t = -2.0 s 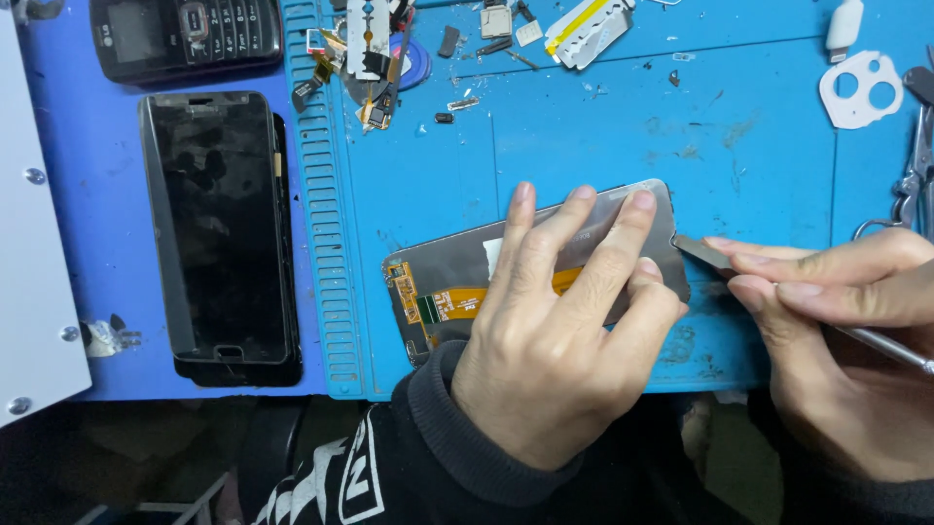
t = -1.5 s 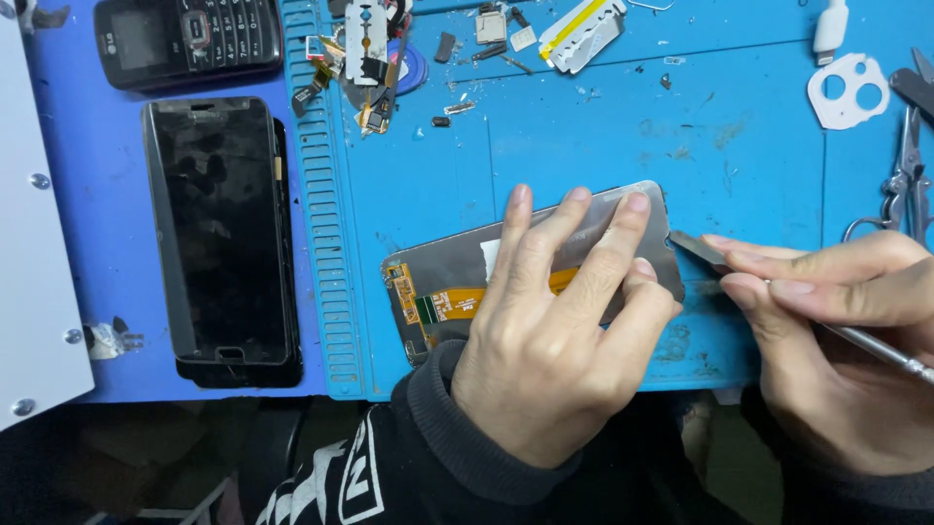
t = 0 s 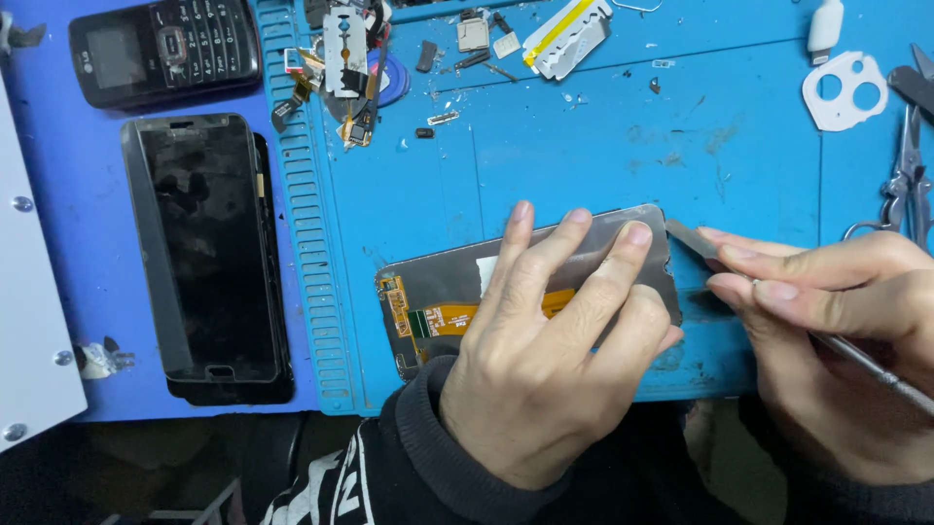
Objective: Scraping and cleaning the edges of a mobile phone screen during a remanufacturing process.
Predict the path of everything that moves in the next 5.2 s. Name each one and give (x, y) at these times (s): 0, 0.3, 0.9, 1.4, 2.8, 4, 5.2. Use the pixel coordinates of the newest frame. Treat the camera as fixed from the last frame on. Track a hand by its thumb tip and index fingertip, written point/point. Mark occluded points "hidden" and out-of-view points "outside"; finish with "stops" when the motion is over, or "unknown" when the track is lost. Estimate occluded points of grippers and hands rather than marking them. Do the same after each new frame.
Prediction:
metal craft knife: (810, 327) (808, 327) (817, 320) (829, 309) (815, 327) (813, 354) (822, 305)
left hand: (679, 334)/(634, 308) (677, 337)/(631, 311) (678, 337)/(627, 321) (674, 340)/(622, 320) stops
right hand: (730, 275)/(765, 305) (728, 280)/(782, 294) (739, 275)/(762, 304) (759, 270)/(786, 290) (733, 271)/(735, 297) (743, 264)/(737, 288) (757, 263)/(769, 279)

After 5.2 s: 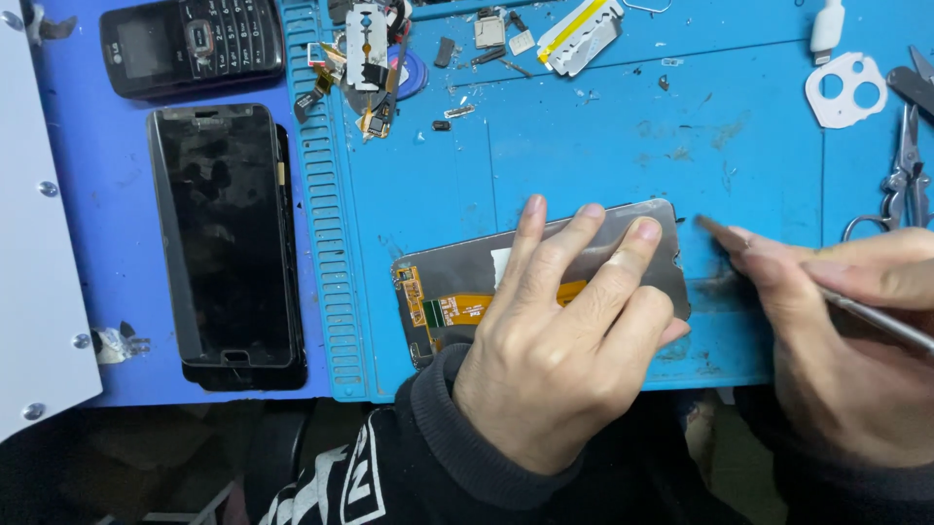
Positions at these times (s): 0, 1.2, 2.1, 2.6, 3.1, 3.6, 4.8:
metal craft knife: (829, 296) (830, 308) (826, 294) (827, 308) (830, 262) (827, 272) (821, 307)
right hand: (765, 255)/(777, 271) (754, 261)/(766, 280) (768, 281)/(795, 289) (765, 280)/(794, 300) (774, 240)/(793, 238) (779, 245)/(823, 240) (776, 269)/(780, 292)

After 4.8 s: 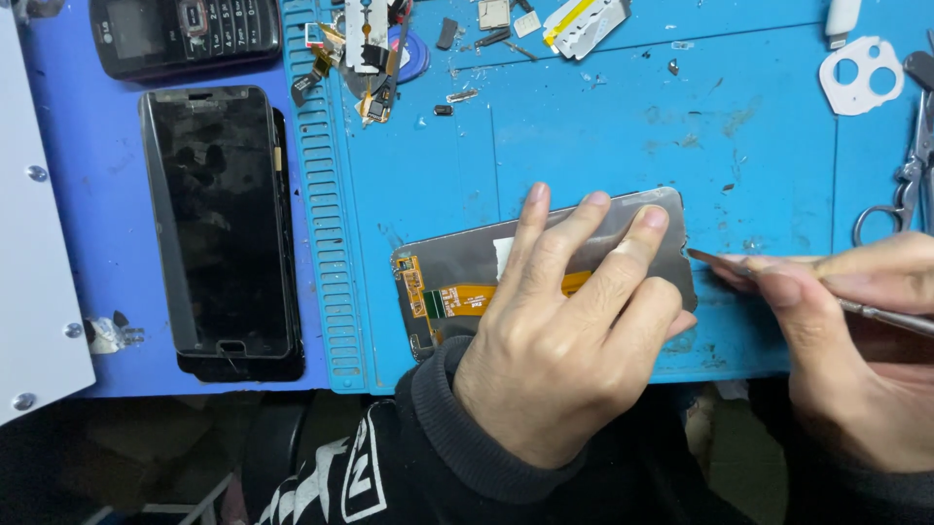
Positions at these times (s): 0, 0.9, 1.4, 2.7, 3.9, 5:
metal craft knife: (832, 300) (848, 275) (838, 293) (837, 318) (813, 387) (820, 327)
left hand: (687, 317)/(636, 307) (685, 321)/(636, 302) (693, 331)/(634, 314) (699, 339)/(637, 318) (699, 336)/(649, 318) (694, 342)/(646, 316)
right hand: (785, 261)/(789, 285) (792, 244)/(795, 246) (777, 266)/(793, 278) (779, 272)/(772, 288) (783, 310)/(725, 287) (754, 276)/(779, 292)

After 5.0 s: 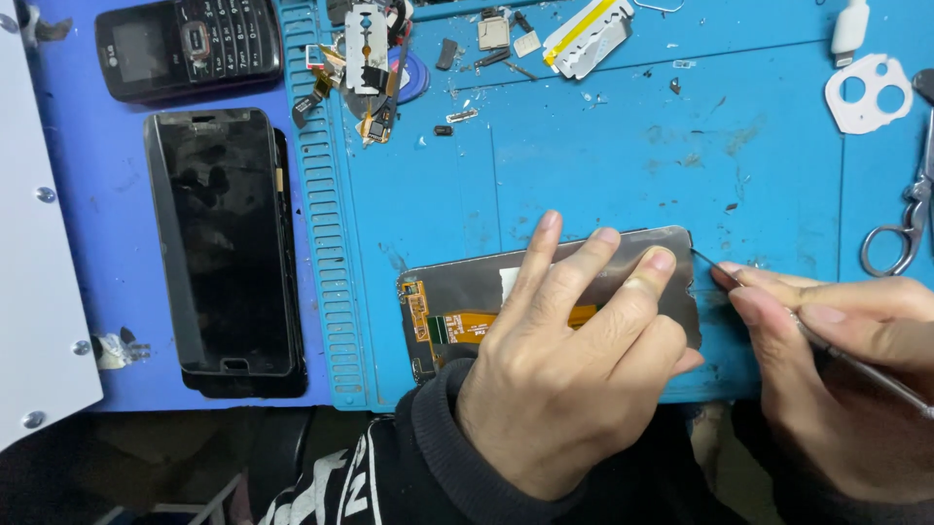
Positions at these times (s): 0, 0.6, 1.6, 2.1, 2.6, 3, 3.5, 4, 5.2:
phone screen panel with orange flex cable: (549, 305) (550, 306) (548, 305) (549, 307) (554, 311) (559, 315) (517, 277) (501, 234) (503, 285)
metal craft knife: (826, 347) (832, 341) (833, 347) (845, 339) (883, 357) (902, 301) (807, 258) (830, 243) (849, 286)
left hand: (696, 363)/(648, 337) (695, 362)/(646, 340) (698, 363)/(658, 334) (697, 365)/(647, 338) (699, 374)/(644, 346) (707, 388)/(657, 346) (655, 352)/(649, 262) (627, 335)/(676, 212) (639, 375)/(672, 294)
right hand: (759, 294)/(784, 310) (778, 296)/(770, 310) (781, 286)/(780, 311) (773, 277)/(809, 305) (814, 298)/(854, 316) (839, 281)/(872, 296) (755, 225)/(753, 240) (777, 192)/(808, 218) (799, 225)/(851, 246)

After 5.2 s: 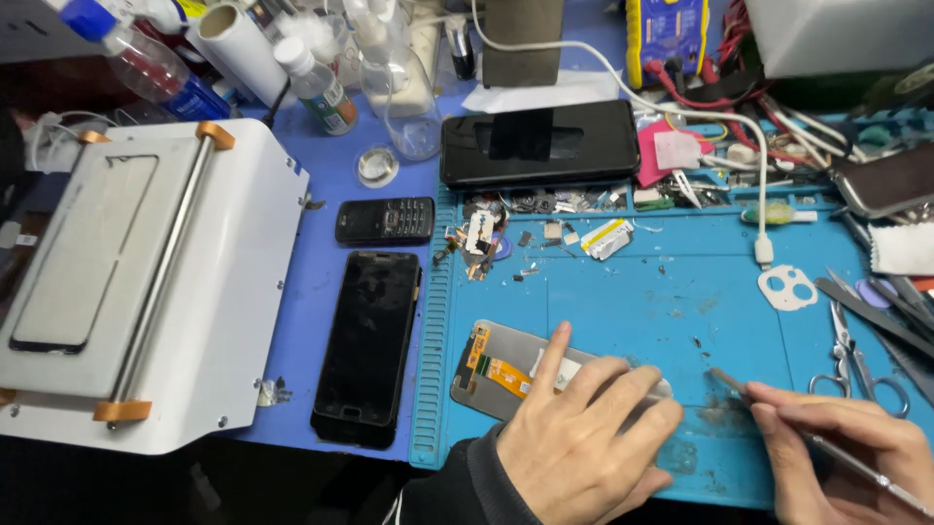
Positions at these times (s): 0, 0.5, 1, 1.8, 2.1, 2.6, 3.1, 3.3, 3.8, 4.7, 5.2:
phone screen panel with orange flex cable: (562, 398) (552, 424) (559, 469) (579, 470) stops
metal craft knife: (817, 442) (811, 451) outside (799, 478) (803, 476) (789, 473) (783, 473) (779, 481) (801, 475) (793, 475) (770, 464)
left hand: (659, 484)/(668, 410) (674, 514)/(653, 438) (643, 502)/(653, 494) (655, 500)/(648, 509) (653, 502)/(651, 510) (654, 503)/(655, 509) (656, 501)/(657, 504) (660, 504)/(661, 500) (664, 504)/(660, 503) (656, 502)/(654, 510) (663, 504)/(653, 512)
right hand: (771, 393)/(809, 410) (799, 432)/(810, 432) outside (781, 469)/(772, 467) (776, 469)/(766, 461) (756, 462)/(758, 458) (746, 457)/(753, 461) (736, 460)/(748, 458) (761, 460)/(762, 470) (764, 453)/(751, 465) (735, 447)/(738, 451)

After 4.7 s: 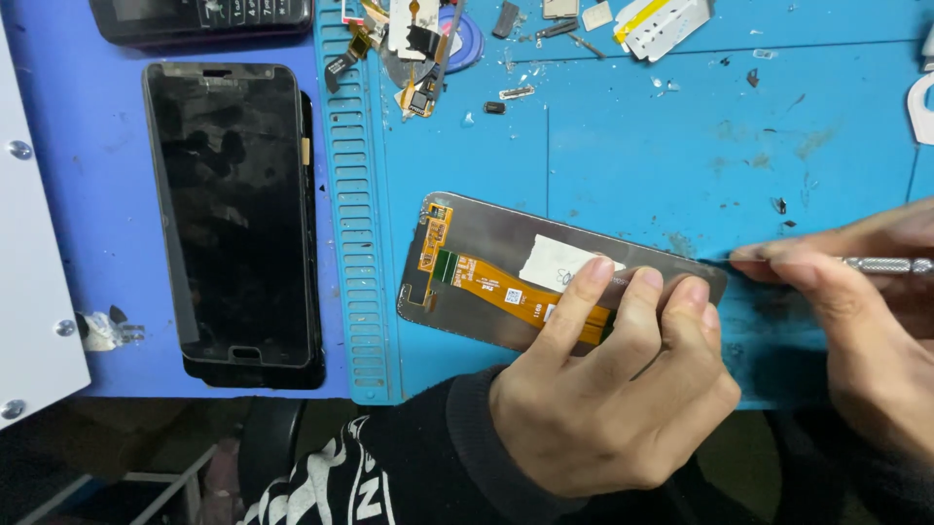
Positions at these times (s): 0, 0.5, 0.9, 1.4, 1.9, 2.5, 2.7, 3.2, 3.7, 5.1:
phone screen panel with orange flex cable: (560, 293) (556, 295) (562, 296) (561, 297) (557, 294) (562, 295) (556, 296) (561, 296) (561, 296) (525, 242)
metal craft knife: (843, 264) (838, 259) (854, 263) (857, 266) (829, 263) (842, 265) (816, 271) (837, 268) (838, 266) (858, 202)
left hand: (672, 330)/(666, 339) (685, 333)/(665, 342) (682, 334)/(672, 336) (682, 337)/(675, 336) (678, 334)/(668, 340) (677, 338)/(669, 338) (678, 338)/(668, 336) (675, 336)/(673, 339) (689, 341)/(680, 338) (621, 258)/(639, 257)
right hand: (807, 238)/(778, 253) (786, 236)/(785, 241) (795, 231)/(811, 253) (811, 244)/(797, 254) (774, 246)/(803, 248) (788, 247)/(797, 255) (754, 244)/(753, 253) (776, 239)/(772, 259) (784, 247)/(808, 245) (724, 184)/(809, 187)

